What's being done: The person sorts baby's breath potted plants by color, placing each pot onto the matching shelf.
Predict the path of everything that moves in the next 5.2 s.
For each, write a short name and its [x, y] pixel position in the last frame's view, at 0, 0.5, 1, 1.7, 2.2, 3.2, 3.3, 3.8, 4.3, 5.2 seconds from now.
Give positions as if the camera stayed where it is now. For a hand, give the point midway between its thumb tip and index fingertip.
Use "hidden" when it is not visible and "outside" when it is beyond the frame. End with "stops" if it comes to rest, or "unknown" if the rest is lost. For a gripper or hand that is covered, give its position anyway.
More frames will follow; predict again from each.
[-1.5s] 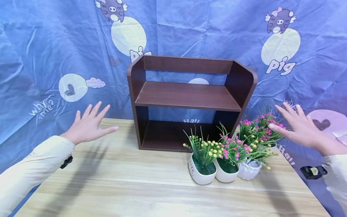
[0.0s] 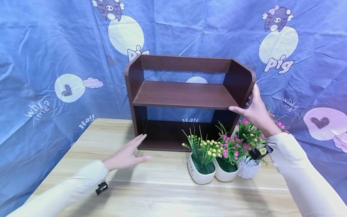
yellow flowers in smooth white pot: [202, 164] [202, 164] [202, 164] [203, 164] [204, 164] [197, 162] [195, 160] [185, 146] [180, 127] [168, 90]
left hand: [151, 147] [169, 152] [190, 158] [199, 164] [202, 164] [197, 163] [195, 162] [184, 150] [178, 132] [166, 91]

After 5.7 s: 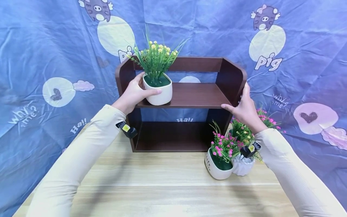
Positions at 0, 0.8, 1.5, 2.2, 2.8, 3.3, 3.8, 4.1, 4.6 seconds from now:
left hand: [155, 79] [155, 79] [150, 78] [154, 81] [154, 80] [151, 79] [151, 82] [154, 86] [158, 102]

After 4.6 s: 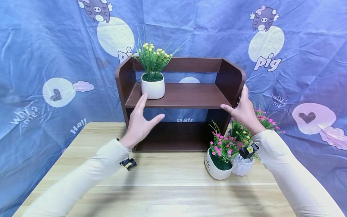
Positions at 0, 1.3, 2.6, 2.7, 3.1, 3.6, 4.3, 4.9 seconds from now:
pink flowers in smooth white pot: [220, 159] [220, 159] [221, 159] [220, 158] [220, 159] [219, 158] [209, 158] [199, 155]
left hand: [158, 104] [196, 161] [219, 162] [219, 162] [220, 162] [220, 161] [210, 161] [198, 158]

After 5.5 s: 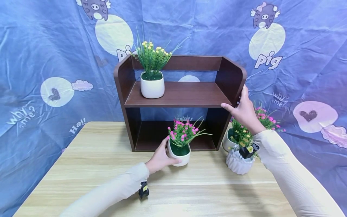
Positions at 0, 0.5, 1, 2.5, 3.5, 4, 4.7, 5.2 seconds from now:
pink flowers in smooth white pot: [180, 146] [166, 137] [160, 134] [156, 130] [152, 128] [149, 127] stops
left hand: [178, 149] [164, 141] [159, 137] [159, 145] [163, 144] [157, 143] stops

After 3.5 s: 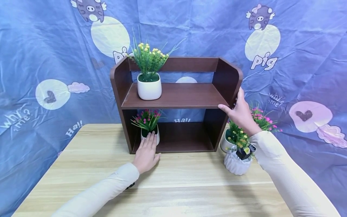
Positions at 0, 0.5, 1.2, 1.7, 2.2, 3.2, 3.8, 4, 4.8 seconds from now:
left hand: [161, 146] [155, 144] [155, 145] [155, 145] [150, 133] [121, 94] [123, 91] stops

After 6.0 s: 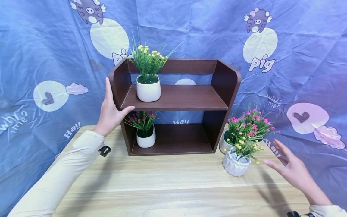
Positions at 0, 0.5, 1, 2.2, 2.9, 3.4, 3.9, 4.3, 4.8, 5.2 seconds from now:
yellow flowers in ribbed white pot: [239, 158] [239, 158] [239, 158] [234, 158] [218, 153] [204, 139] [192, 121] [194, 92] [192, 77] [192, 76]
right hand: [276, 150] [253, 164] [241, 166] [237, 164] [222, 159] [211, 148] [201, 132] [199, 101] [198, 82] [196, 80]

